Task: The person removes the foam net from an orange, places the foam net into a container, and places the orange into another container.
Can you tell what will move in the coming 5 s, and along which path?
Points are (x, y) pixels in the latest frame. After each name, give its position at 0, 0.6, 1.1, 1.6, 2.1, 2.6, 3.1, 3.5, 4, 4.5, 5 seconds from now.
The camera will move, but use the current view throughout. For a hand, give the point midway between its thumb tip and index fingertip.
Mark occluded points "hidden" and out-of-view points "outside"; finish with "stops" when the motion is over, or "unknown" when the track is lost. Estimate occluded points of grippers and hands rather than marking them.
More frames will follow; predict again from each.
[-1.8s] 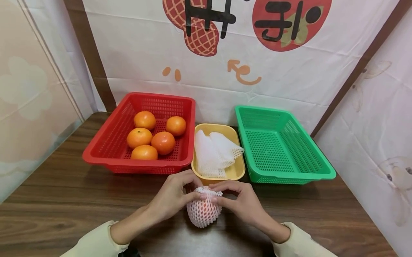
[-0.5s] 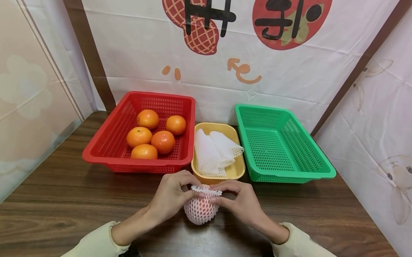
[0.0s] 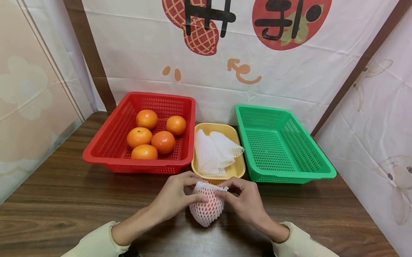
orange: (206, 206) (205, 211) (199, 212) (204, 208) (205, 211) (200, 214) (206, 209) (205, 211) stops
white foam net sleeve: (207, 203) (206, 208) (200, 209) (206, 204) (206, 208) (202, 210) (207, 204) (206, 207) stops
right hand: (208, 190) (204, 192) (202, 198) (208, 193) (204, 195) (202, 199) (208, 193) (204, 196) (204, 198) (205, 196) (200, 197)

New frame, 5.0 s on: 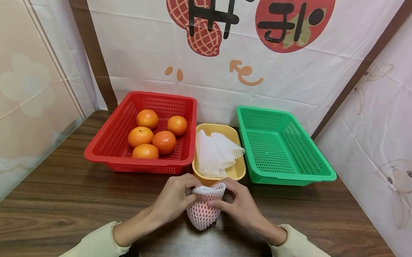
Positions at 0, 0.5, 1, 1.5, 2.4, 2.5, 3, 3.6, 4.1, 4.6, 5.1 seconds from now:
left hand: (194, 195) (203, 195) (198, 197) (197, 197) (200, 197) (197, 197) (196, 195) (201, 197) (195, 195) (201, 195) (197, 195)

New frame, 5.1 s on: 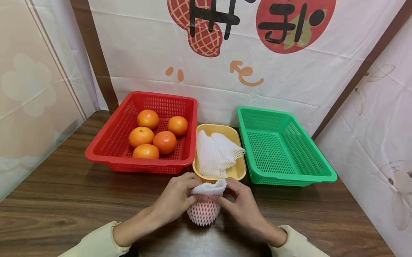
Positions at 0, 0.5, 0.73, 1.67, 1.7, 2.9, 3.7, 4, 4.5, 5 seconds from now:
white foam net sleeve: (205, 202) (205, 201) (207, 200) (207, 200) (207, 200) (209, 198) (207, 193) stops

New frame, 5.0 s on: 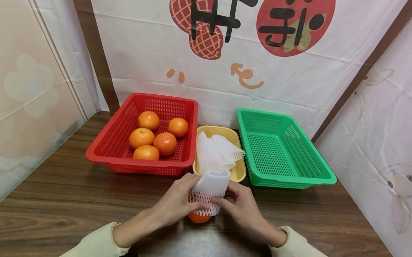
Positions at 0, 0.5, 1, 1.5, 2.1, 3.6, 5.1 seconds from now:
orange: (201, 209) (199, 209) (200, 208) (200, 206) (203, 203) (198, 206) (168, 119)
white foam net sleeve: (209, 193) (206, 190) (207, 189) (209, 185) (215, 174) (216, 155) (220, 154)
left hand: (202, 194) (200, 192) (202, 194) (201, 194) (198, 194) (195, 205) (164, 119)
right hand: (203, 193) (203, 195) (204, 195) (206, 191) (216, 180) (218, 150) (225, 149)

